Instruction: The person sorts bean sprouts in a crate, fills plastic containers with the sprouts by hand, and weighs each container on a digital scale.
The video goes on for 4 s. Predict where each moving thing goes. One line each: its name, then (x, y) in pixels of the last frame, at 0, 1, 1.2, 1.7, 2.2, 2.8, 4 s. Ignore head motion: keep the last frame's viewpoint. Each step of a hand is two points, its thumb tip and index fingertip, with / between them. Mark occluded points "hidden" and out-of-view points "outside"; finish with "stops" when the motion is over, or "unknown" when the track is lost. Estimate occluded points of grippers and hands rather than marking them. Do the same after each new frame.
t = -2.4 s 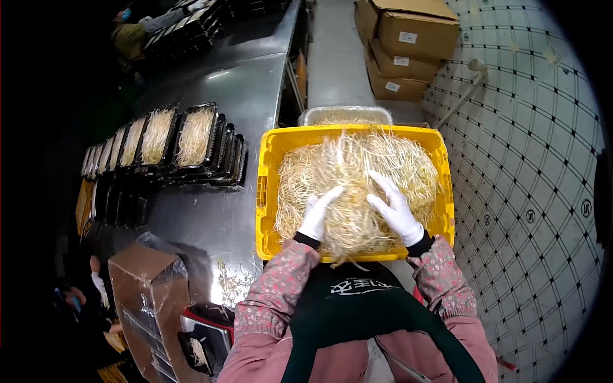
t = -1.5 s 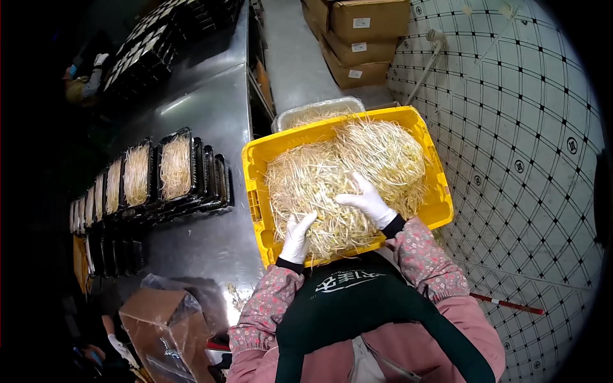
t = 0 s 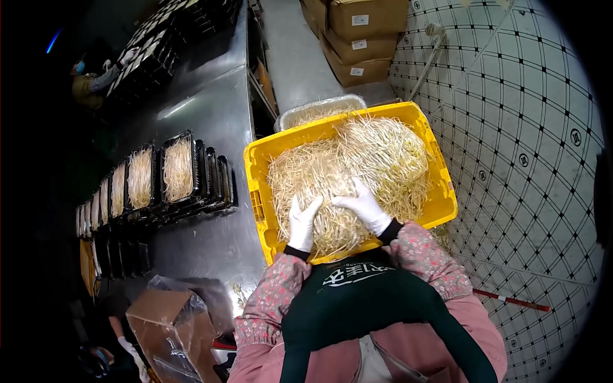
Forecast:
bunch of bean sprouts: (330, 209) (323, 205) (323, 205) (319, 187) (317, 193) (327, 189) (339, 184)
left hand: (323, 198)/(307, 186) (315, 250)/(290, 218) (314, 237)/(311, 191) (300, 217)/(293, 200) (314, 235)/(309, 193) (310, 208)/(304, 198) (312, 204)/(309, 191)
right hand: (333, 200)/(337, 177) (344, 195)/(348, 148) (346, 229)/(316, 191) (349, 179)/(327, 161) (340, 209)/(317, 166) (355, 182)/(343, 170) (372, 170)/(368, 165)

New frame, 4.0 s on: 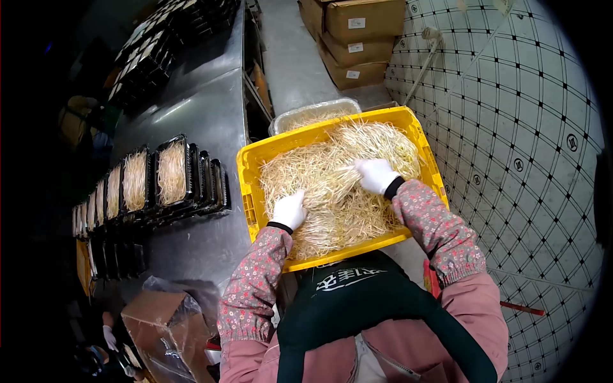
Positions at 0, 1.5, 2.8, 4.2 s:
black plastic tray: hidden outside (227, 379) outside
bunch of bean sprouts: (330, 189) (303, 198) (269, 226) outside
left hand: (303, 208)/(300, 196) (284, 243)/(277, 222) outside outside
right hand: (363, 176)/(360, 170) (321, 212)/(311, 172) (288, 233)/(264, 214) outside

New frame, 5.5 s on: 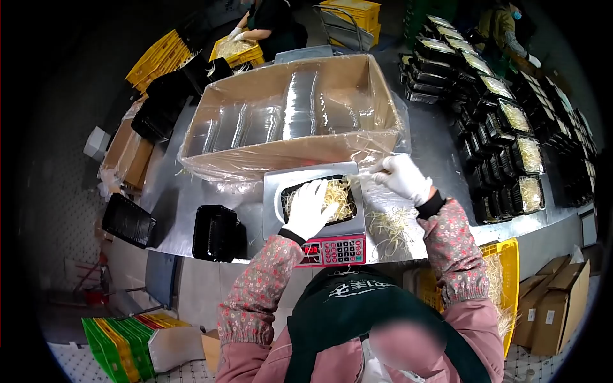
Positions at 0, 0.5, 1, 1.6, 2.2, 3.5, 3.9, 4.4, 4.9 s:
black plastic tray: (319, 201) (313, 205) (317, 200) (321, 204) (300, 213) (318, 190) stops
clear plastic lid: hidden hidden hidden hidden hidden (354, 112) (367, 112) (376, 111) (380, 119)
bunch of bean sprouts: (326, 200) (312, 207) (318, 200) (322, 204) (308, 213) (325, 189) (318, 189) (316, 194) (316, 194)
left hand: (335, 207)/(325, 183) (286, 220)/(266, 196) (312, 209)/(311, 194) (298, 202)/(297, 184) (302, 209)/(302, 196) (326, 190)/(317, 170) (286, 185)/(287, 172) (255, 184)/(268, 172) (236, 202)/(252, 190)
right hand: (373, 178)/(373, 172) (326, 200)/(321, 191) (316, 211)/(316, 192) (345, 179)/(337, 172) (348, 156)/(353, 137) (357, 101)/(365, 91) (370, 108)/(376, 110) (386, 105)/(389, 108) (387, 101)/(393, 105)

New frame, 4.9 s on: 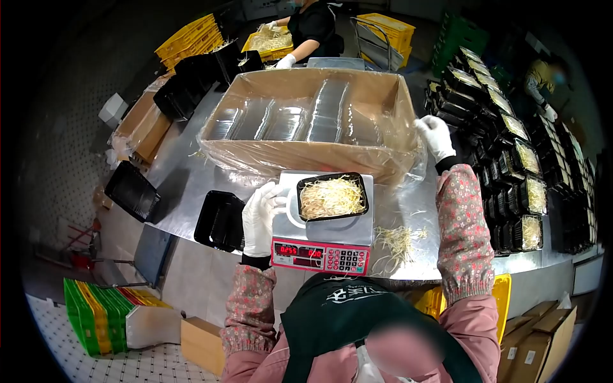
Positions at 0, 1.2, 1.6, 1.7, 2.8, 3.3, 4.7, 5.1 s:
clear plastic lid: (404, 139) (318, 188) (310, 178) (303, 179) (325, 186) (332, 195) (351, 162) (331, 182)
left hand: (256, 191)/(273, 183) (323, 193)/(284, 162) (309, 198)/(282, 169) (306, 201)/(283, 171) (274, 203)/(271, 185) (298, 182)/(296, 180) (343, 208)/(334, 181) (279, 188)/(273, 175)
right hand: (414, 123)/(418, 128) (330, 222)/(337, 217) (328, 215)/(332, 216) (319, 219)/(324, 219) (350, 179)/(352, 146) (353, 176)/(358, 177) (390, 154)/(383, 156) (370, 166)/(364, 167)

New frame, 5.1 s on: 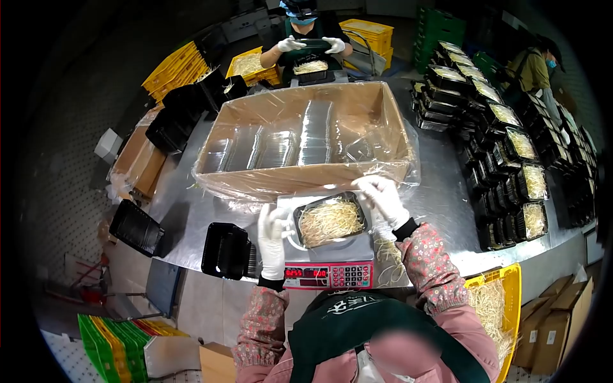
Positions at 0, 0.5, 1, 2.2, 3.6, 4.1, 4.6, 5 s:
black plastic tray: (329, 220) (328, 224) (333, 224) (327, 220) (543, 215) stops
black plastic tray: (225, 250) (225, 250) (225, 250) (225, 250) hidden (390, 188) (437, 234) (447, 240)
clear plastic lid: (324, 206) (329, 221) (334, 221) (327, 217) (544, 213) stops
bunch of bean sprouts: (329, 221) (328, 224) (333, 224) (322, 222) (543, 214) stops
left hand: (275, 219)/(268, 206) (301, 214)/(302, 210) (303, 214)/(306, 209) (330, 233)/(339, 238) (251, 203)/(243, 207) (397, 211)/(394, 205) (437, 254)/(442, 252) (467, 286)/(473, 280)
right hand: (361, 185)/(355, 186) (348, 195)/(349, 199) (353, 193)/(353, 196) (299, 215)/(300, 192) (548, 225)/(549, 228) (551, 239)/(548, 240) (505, 373)/(505, 371) (485, 359)/(500, 366)

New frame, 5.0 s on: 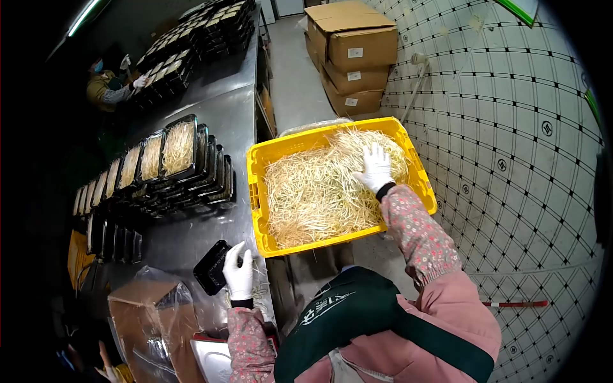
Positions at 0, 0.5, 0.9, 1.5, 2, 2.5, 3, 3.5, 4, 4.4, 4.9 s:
bunch of bean sprouts: (359, 163) (354, 145) (345, 143) (321, 191) (330, 184) (332, 184) (308, 195) (317, 194) (320, 185) (326, 183) (321, 180)
left hand: (249, 253)/(244, 245) (277, 227)/(277, 222) (280, 218)/(279, 214) (300, 187)/(301, 188) (316, 185)/(318, 182) (297, 196)/(296, 193) (280, 200)/(284, 199) (277, 212)/(278, 203) (312, 196)/(304, 180) (315, 223)/(306, 207) (314, 208)/(299, 167)
right hand: (355, 174)/(366, 145) (351, 166)/(347, 138) (355, 155)/(353, 129) (327, 177)/(336, 162) (342, 176)/(343, 167) (362, 169)/(363, 160) (332, 190)/(344, 156) (354, 172)/(363, 156) (316, 162)/(316, 157) (346, 181)/(352, 147) (342, 199)/(321, 154)

